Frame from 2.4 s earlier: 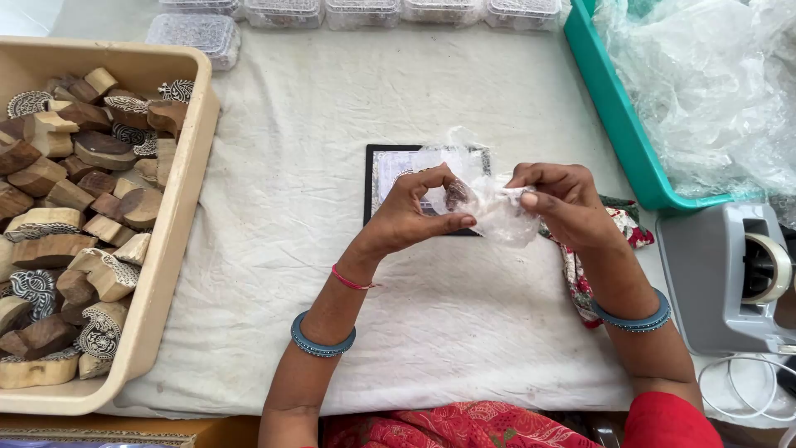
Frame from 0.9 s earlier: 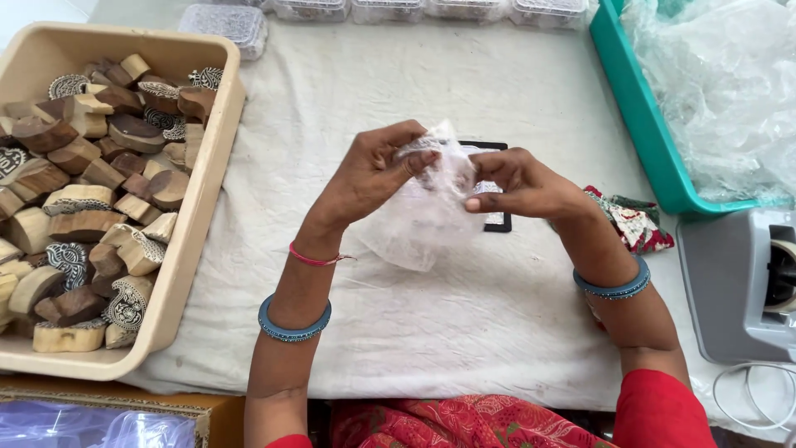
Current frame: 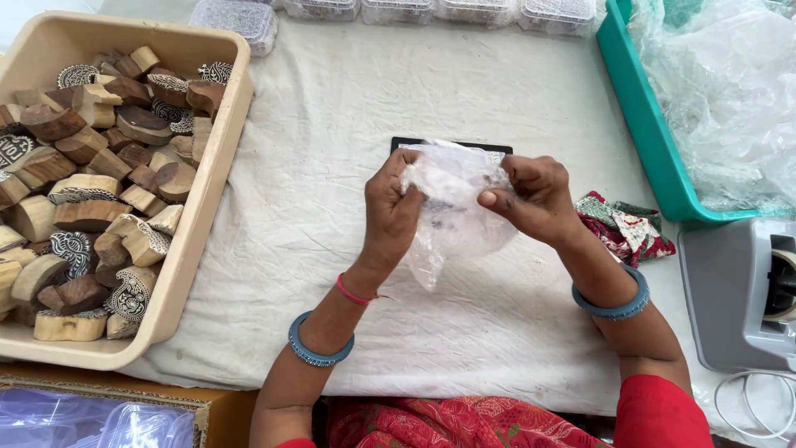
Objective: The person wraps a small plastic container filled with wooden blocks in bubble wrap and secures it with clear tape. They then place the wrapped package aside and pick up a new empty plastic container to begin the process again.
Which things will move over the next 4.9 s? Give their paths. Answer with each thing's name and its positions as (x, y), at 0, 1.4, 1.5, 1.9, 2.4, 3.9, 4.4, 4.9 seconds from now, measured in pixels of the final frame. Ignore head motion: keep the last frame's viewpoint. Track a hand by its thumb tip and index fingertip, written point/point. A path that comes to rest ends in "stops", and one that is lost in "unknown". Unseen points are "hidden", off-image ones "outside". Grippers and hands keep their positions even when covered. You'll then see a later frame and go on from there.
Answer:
clear bubble wrap sheet: (454, 205) (435, 227) (432, 222) (497, 188) (469, 188) (438, 194) (446, 164) (447, 175)
left hand: (421, 177)/(430, 162) (381, 188)/(390, 178) (375, 186)/(379, 174) (417, 171)/(383, 123) (466, 196)/(476, 146) (458, 114)/(440, 133) (451, 86)/(418, 51) (440, 215)/(427, 147)
right hand: (481, 195)/(504, 201) (502, 214)/(505, 210) (515, 197)/(522, 192) (543, 109)/(548, 114) (504, 149)/(498, 130) (474, 180)/(468, 157) (514, 149)/(509, 160) (513, 172)/(512, 174)

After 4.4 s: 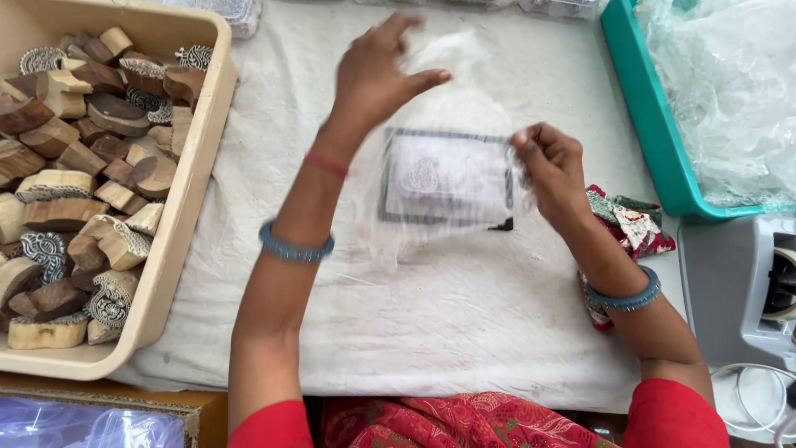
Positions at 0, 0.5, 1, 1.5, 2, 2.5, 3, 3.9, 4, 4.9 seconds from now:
clear bubble wrap sheet: (442, 156) (442, 165) (433, 184) (439, 186) (443, 189) stops
left hand: (447, 71)/(412, 32) (434, 207)/(421, 136) (401, 172)/(394, 124) (439, 219)/(426, 132) (431, 215)/(416, 136) (435, 222)/(412, 134) (429, 220)/(417, 142) (441, 215)/(417, 145) (440, 216)/(417, 146) (422, 218)/(422, 148)
right hand: (513, 139)/(507, 151) (510, 162)/(508, 163) (509, 157)/(515, 136) (453, 208)/(458, 132) (463, 225)/(478, 135) (463, 224)/(477, 144) (467, 221)/(476, 150) stops

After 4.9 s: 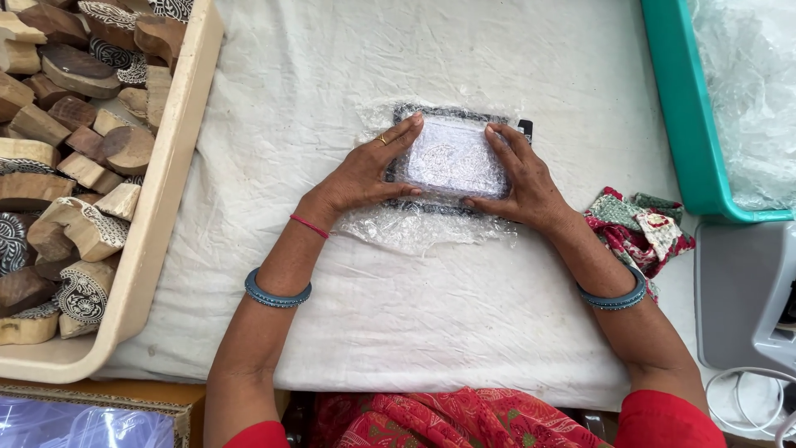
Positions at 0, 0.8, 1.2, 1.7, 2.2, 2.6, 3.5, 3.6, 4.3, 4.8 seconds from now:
clear bubble wrap sheet: (448, 172) (448, 174) (451, 184) (456, 207) (455, 210) (441, 169) (442, 165) (442, 165) (447, 165) (450, 168)
small plastic container of wooden blocks: (455, 158) (459, 159) (462, 165) (458, 180) (459, 191) (451, 163) stops
left hand: (421, 200)/(426, 120) (420, 197)/(423, 122) (423, 197)/(421, 131) (414, 196)/(426, 151) (418, 201)/(427, 174) (397, 135)/(398, 137) (328, 146)/(302, 111) (402, 193)/(363, 132) (410, 127)/(425, 117) (409, 138)/(423, 131)
right hand: (467, 208)/(485, 129) (472, 209)/(492, 127) (476, 204)/(506, 119) (486, 193)/(496, 140) (494, 189)/(491, 150) (524, 120)/(485, 143) (562, 176)/(568, 150) (541, 207)/(551, 172) (486, 190)/(481, 174) (491, 137)/(492, 85)

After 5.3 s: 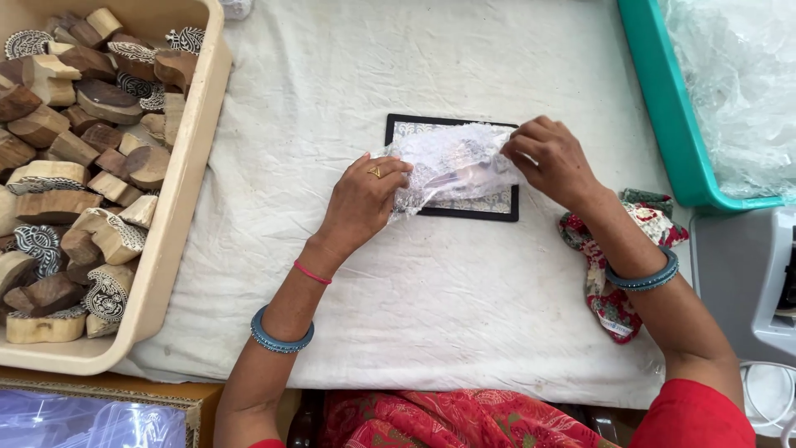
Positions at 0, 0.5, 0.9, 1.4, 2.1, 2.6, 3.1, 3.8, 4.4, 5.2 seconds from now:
clear bubble wrap sheet: (448, 165) (455, 166) (446, 166) (446, 170) (440, 163) (446, 163) (436, 165) (433, 164) (430, 165) (437, 168)
left hand: (397, 187)/(404, 186) (429, 170)/(436, 150) (460, 198)/(457, 168) (468, 227)/(458, 170) (449, 206)/(451, 171) (416, 170)/(416, 167) (484, 241)/(485, 218) (464, 208)/(448, 164) (465, 215)/(446, 167) (463, 215)/(448, 167)
right hand: (506, 155)/(509, 153) (506, 163)/(509, 160) (519, 159)/(518, 152) (497, 211)/(494, 157) (472, 152)/(481, 149) (470, 147)/(468, 133) (471, 143)/(469, 131) (479, 135)/(480, 127) (455, 155)/(457, 151) (514, 124)/(512, 128)

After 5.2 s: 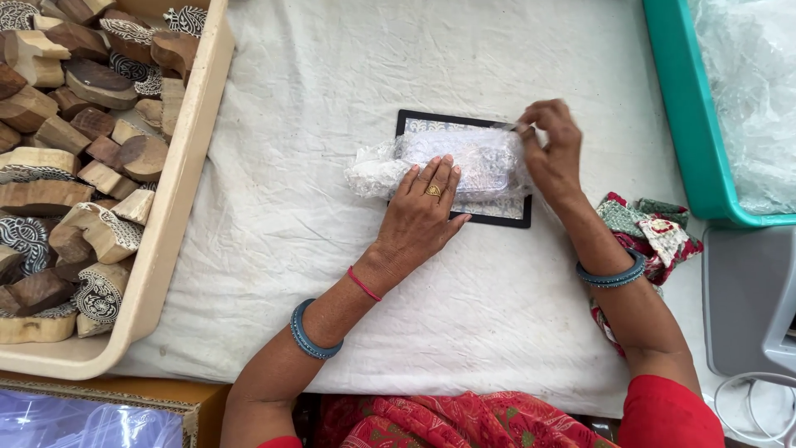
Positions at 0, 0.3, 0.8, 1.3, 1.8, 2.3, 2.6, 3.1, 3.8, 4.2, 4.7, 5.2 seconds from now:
clear bubble wrap sheet: (442, 168) (444, 168) (442, 171) (442, 169) (443, 172) (446, 171) (445, 170) (451, 174) (464, 174) (460, 172) (447, 166) (452, 165)
small plastic container of wooden blocks: (456, 165) (454, 165) (453, 168) (452, 167) (453, 169) (456, 169) (457, 167) (461, 170) (475, 171) (474, 168) (456, 164) (465, 163)
left hand: (468, 219)/(455, 169) (468, 222)/(454, 170) (466, 224)/(453, 171) (466, 223)/(456, 171) (464, 222)/(455, 172) (463, 223)/(457, 173) (464, 222)/(458, 173) (462, 223)/(459, 175) (464, 220)/(468, 177) (466, 219)/(467, 175) (461, 218)/(457, 170) (428, 176)/(424, 132)
right hand: (523, 126)/(521, 130) (629, 104)/(618, 102) (497, 146)/(513, 142) (523, 174)/(541, 180) (651, 330)/(646, 311) (699, 384)/(698, 370) (704, 389)/(706, 372) (671, 286)/(670, 278) (699, 395)/(696, 349) (692, 298)/(688, 286) (477, 187)/(472, 146) (475, 180)/(479, 142)

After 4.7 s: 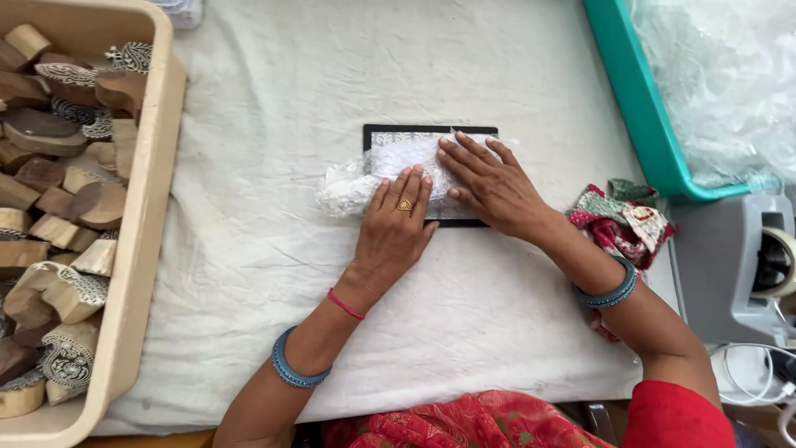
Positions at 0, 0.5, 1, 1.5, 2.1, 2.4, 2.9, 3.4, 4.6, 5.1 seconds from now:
left hand: (437, 225)/(428, 178) (398, 188)/(389, 145) (448, 202)/(443, 161) (446, 202)/(441, 160) (448, 203)/(443, 161) (448, 205)/(440, 160) (451, 206)/(445, 157) (461, 194)/(441, 133) (457, 199)/(436, 153) (458, 196)/(441, 152)
right hand: (449, 193)/(439, 151) (446, 186)/(446, 148) (458, 127)/(449, 134) (479, 125)/(479, 123) (454, 142)/(452, 139) (437, 142)/(436, 140) (473, 160)/(473, 130) (476, 159)/(478, 156) (471, 177)/(450, 159) (471, 182)/(459, 154)

